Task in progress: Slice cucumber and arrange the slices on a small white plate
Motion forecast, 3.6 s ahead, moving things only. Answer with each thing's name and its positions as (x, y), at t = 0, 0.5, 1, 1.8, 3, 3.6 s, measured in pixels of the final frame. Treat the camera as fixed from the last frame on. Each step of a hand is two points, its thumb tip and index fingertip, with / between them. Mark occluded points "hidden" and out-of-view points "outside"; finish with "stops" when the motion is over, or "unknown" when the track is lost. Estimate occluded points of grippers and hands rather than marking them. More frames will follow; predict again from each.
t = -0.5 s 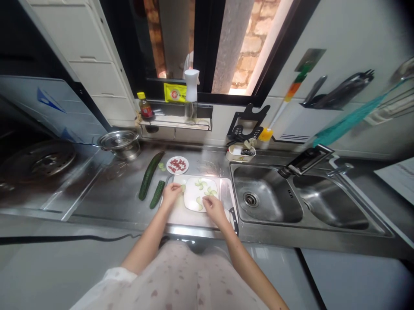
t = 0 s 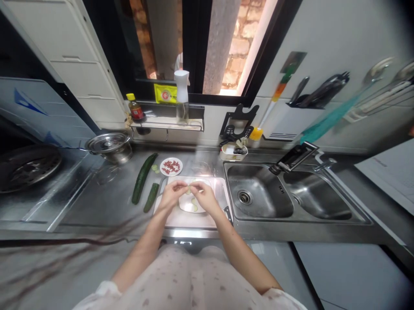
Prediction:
left hand: (189, 187)/(186, 185) (188, 182)/(191, 185) (189, 184)/(188, 179) (191, 187)/(187, 176) (189, 187)/(187, 183) (190, 195)/(188, 194)

